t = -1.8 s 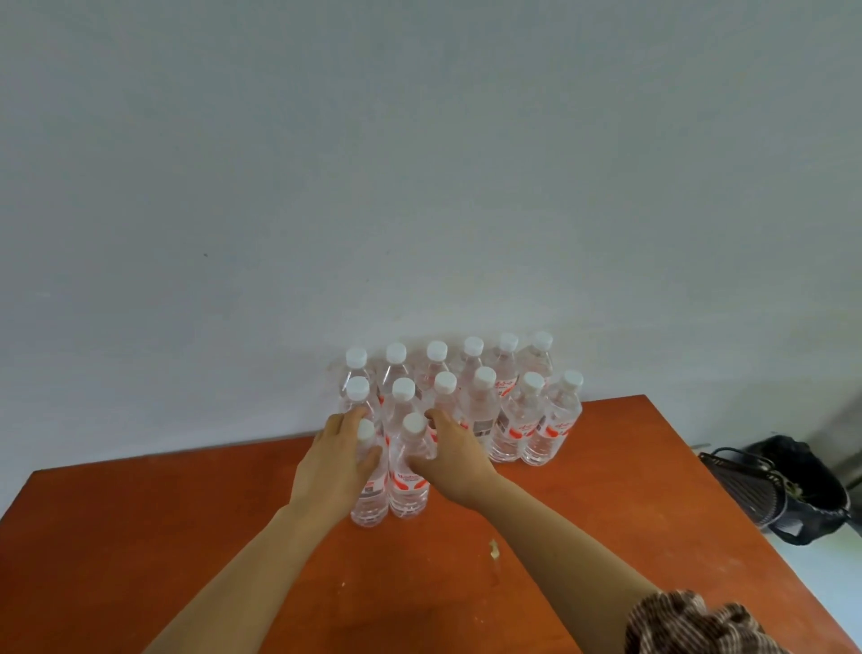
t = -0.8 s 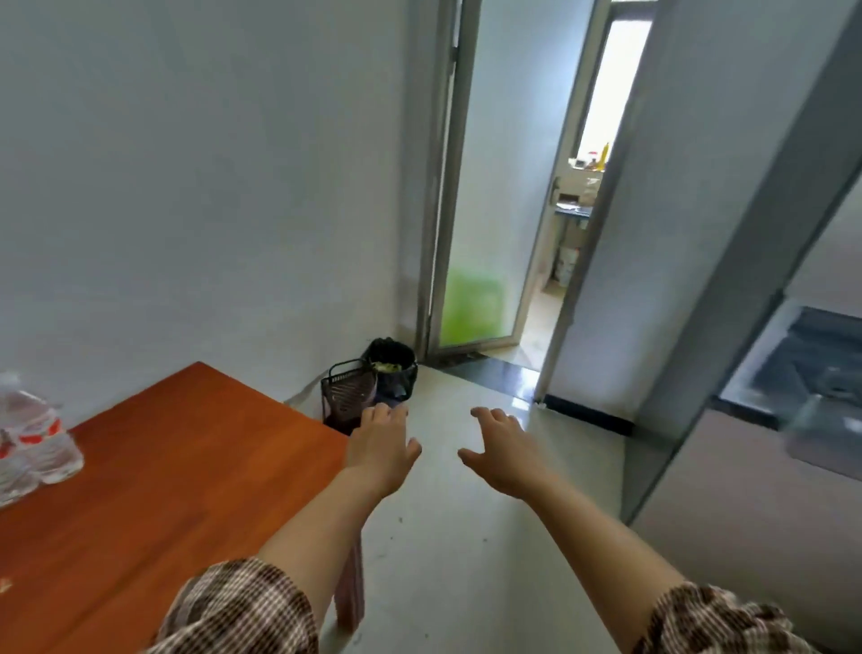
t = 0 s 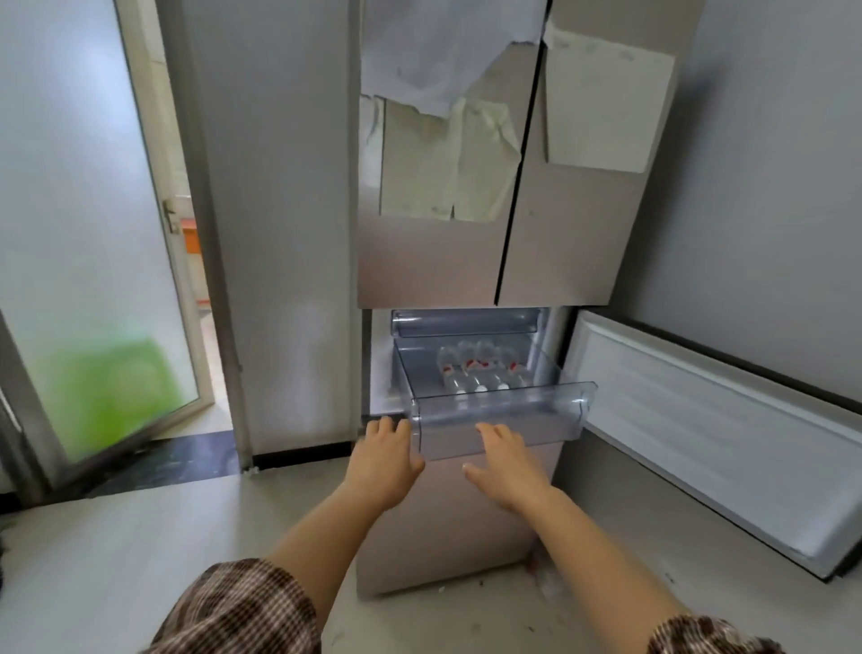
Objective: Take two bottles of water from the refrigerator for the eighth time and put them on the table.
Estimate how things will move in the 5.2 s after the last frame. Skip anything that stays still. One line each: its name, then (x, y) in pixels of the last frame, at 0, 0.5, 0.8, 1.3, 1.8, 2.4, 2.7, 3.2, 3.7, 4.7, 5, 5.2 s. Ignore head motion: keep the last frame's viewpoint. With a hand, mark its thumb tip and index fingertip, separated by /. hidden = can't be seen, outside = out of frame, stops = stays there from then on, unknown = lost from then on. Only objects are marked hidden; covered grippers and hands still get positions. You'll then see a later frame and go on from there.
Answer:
clear water bottle with red label: (451, 369) (451, 369) (451, 369) (458, 374) (456, 363) (465, 361) (444, 344) (305, 515) hidden hidden hidden hidden
clear water bottle with red label: (471, 367) (471, 367) (471, 367) (478, 370) (481, 368) (485, 355) (466, 334) (355, 475) outside hidden hidden hidden
left hand: (418, 453)/(408, 427) (481, 370)/(471, 359) (479, 378)/(470, 372) (479, 394)/(470, 388) (469, 378)/(463, 373) (467, 348)/(459, 341) (449, 331)/(439, 323) (303, 472)/(274, 466) unknown
right hand: (464, 462)/(477, 417) (511, 375)/(514, 358) (502, 376)/(495, 367) (482, 392)/(472, 382) (489, 393)/(478, 387) (488, 346)/(479, 341) (472, 330)/(459, 321) (346, 456)/(325, 436) outside unknown

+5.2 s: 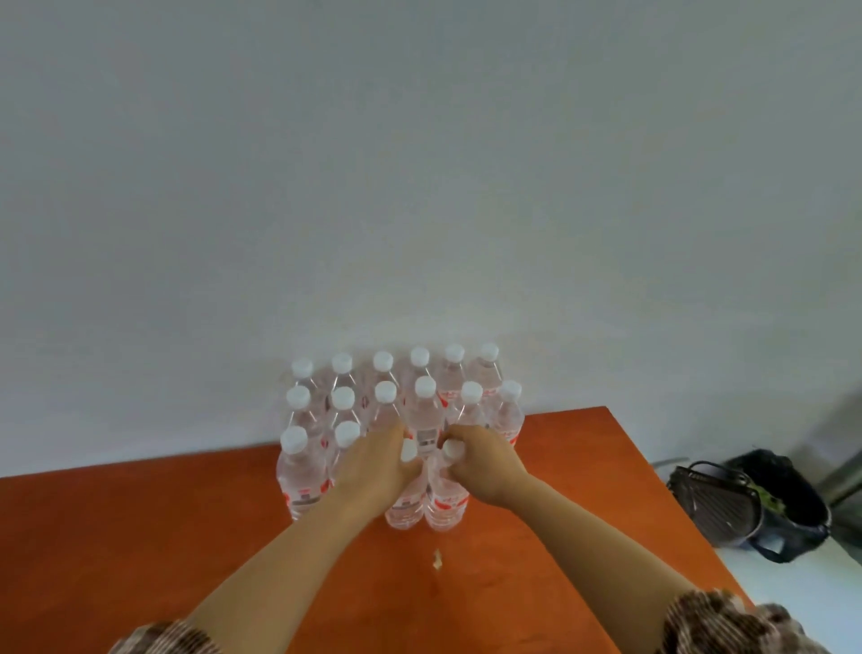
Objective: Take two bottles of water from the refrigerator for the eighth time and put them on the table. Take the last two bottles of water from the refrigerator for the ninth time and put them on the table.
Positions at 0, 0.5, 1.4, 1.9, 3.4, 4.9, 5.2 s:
clear water bottle with red label: (407, 496) (393, 483) (382, 466) stops
clear water bottle with red label: (447, 494) (433, 476) (413, 451) stops
left hand: (420, 448)/(410, 430) (407, 426)/(397, 409) (585, 517)/(575, 482) outside unknown
right hand: (451, 467)/(440, 447) (430, 437)/(428, 421) (639, 553)/(652, 512) unknown

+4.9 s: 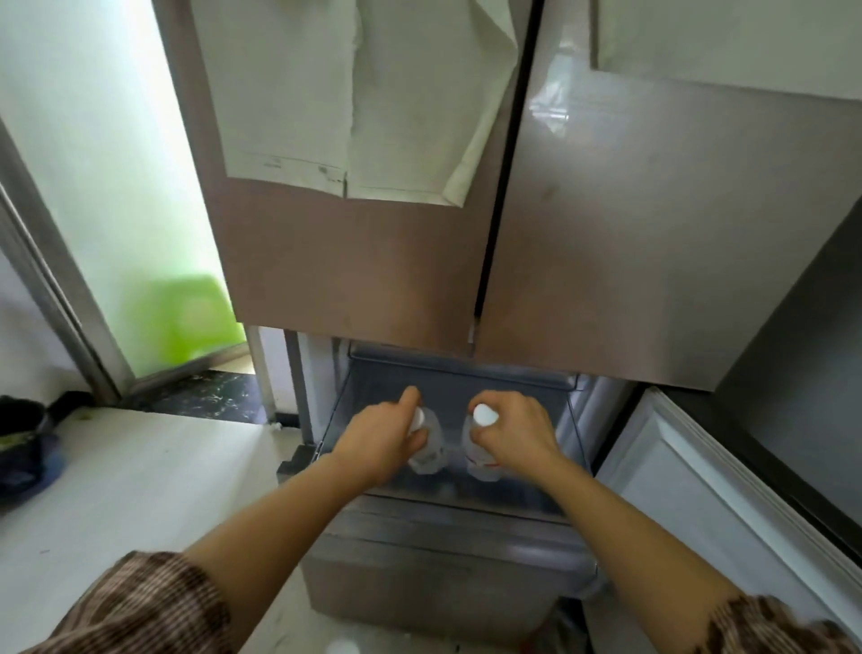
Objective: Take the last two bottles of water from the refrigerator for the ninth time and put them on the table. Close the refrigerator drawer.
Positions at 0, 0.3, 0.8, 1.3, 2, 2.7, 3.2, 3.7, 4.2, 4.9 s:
clear water bottle with red label: (427, 445) (272, 454) outside hidden hidden hidden hidden hidden hidden hidden
clear water bottle with red label: (482, 446) (354, 444) outside hidden hidden hidden hidden hidden hidden hidden
left hand: (427, 427)/(413, 404) (262, 413)/(244, 394) outside unknown
right hand: (478, 429)/(467, 416) (346, 402)/(340, 386) outside outside unknown

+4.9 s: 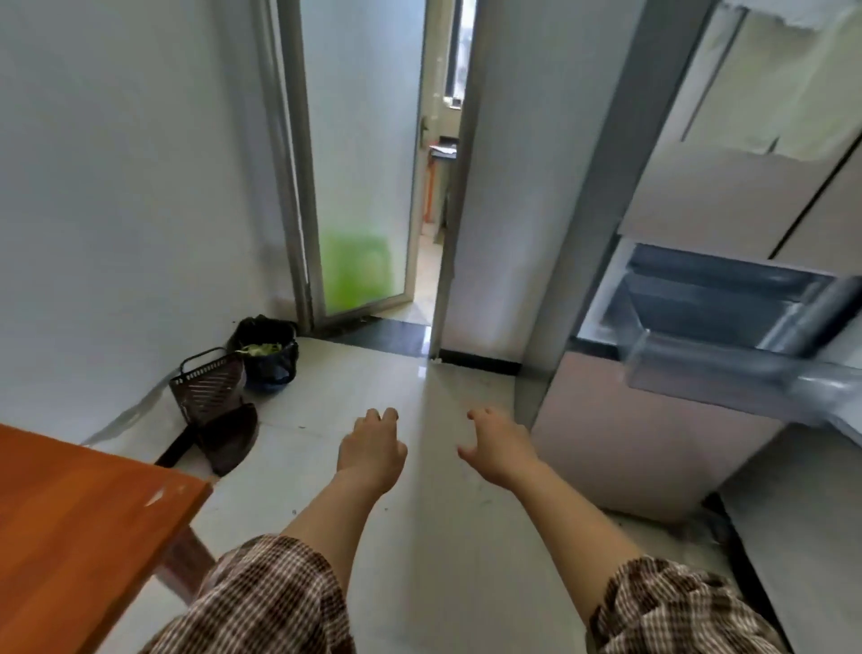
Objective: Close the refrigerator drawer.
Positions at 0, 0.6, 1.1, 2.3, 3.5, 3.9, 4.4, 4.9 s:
clear plastic refrigerator drawer: (727, 351) (727, 351) (738, 341) (686, 327) (656, 310) stops
left hand: (395, 435)/(391, 414) (694, 396)/(688, 374) (738, 381)/(747, 346) (702, 345)/(697, 302) outside/(856, 317) outside outside outside
right hand: (456, 441)/(469, 412) (759, 428)/(773, 413) (790, 394)/(805, 370) (743, 355)/(759, 309) outside outside outside outside

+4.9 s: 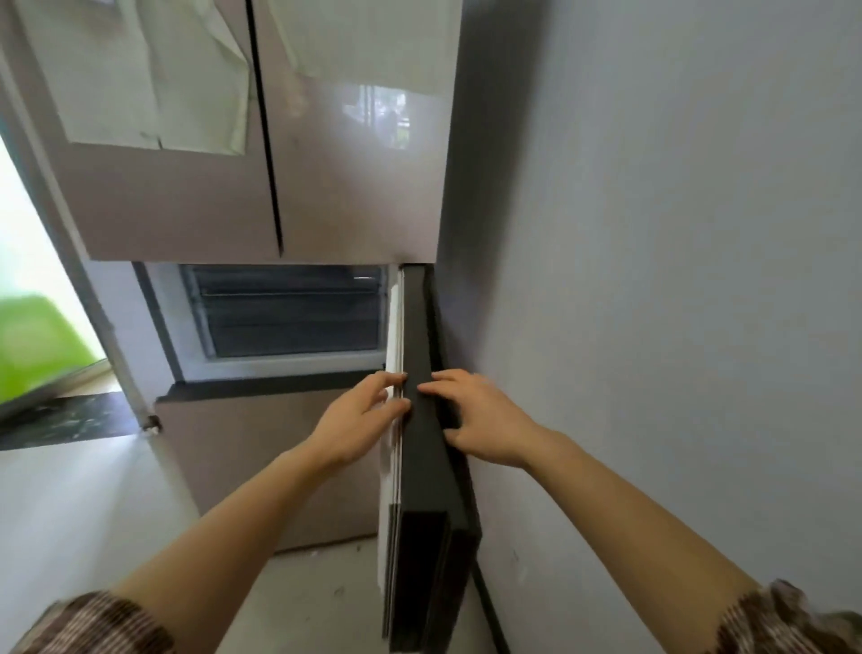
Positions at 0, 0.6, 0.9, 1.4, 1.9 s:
refrigerator compartment door: (418, 452) (302, 403) (285, 365) (293, 350) (289, 341)
left hand: (412, 402)/(409, 377) (211, 347)/(219, 352) (171, 296)/(178, 301) (173, 311)/(170, 263) (170, 294)/(172, 253)
right hand: (445, 433)/(422, 382) (247, 360)/(265, 313) (199, 315)/(228, 281) (220, 322)/(236, 283) (221, 305)/(219, 267)

